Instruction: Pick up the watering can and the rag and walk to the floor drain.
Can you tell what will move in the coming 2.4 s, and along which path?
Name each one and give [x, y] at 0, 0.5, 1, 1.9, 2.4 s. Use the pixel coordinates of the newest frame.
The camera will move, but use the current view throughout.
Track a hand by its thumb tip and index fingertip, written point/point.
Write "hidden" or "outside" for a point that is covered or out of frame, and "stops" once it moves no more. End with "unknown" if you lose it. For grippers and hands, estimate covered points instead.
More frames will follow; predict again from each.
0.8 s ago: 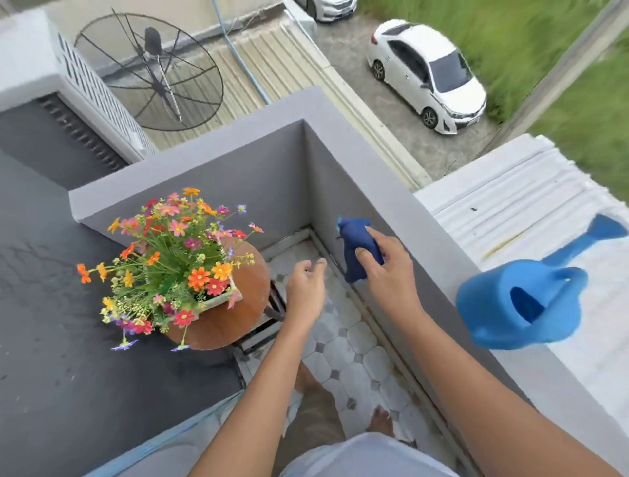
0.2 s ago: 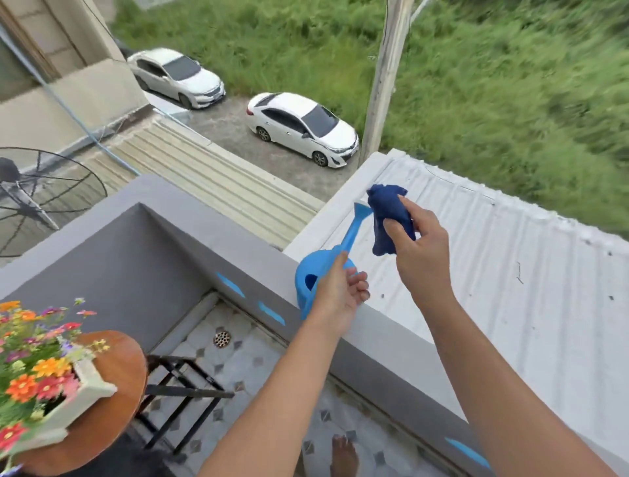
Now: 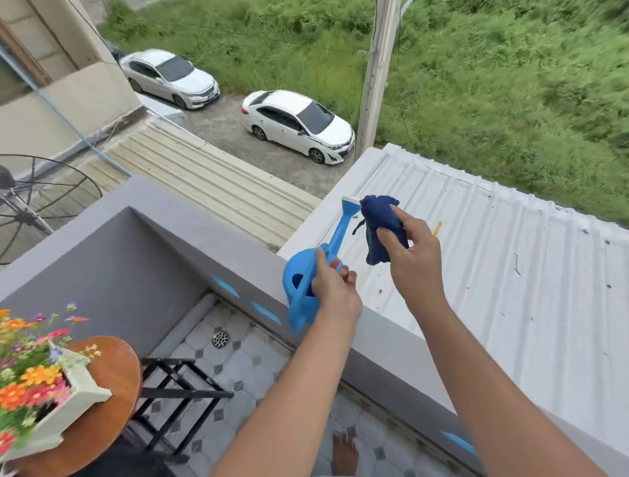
blue plastic watering can: [311, 280] [267, 293] [191, 320] [228, 350] [219, 347]
dark blue rag: [381, 228] [324, 231] [205, 282] [242, 336] [233, 334]
left hand: [325, 246]/[334, 255] [267, 269]/[270, 279] [194, 308]/[192, 318] [232, 349]/[231, 354] [227, 338]/[239, 347]
right hand: [384, 233]/[385, 208] [329, 230]/[330, 210] [207, 282]/[206, 269] [241, 333]/[241, 333] [234, 331]/[234, 330]

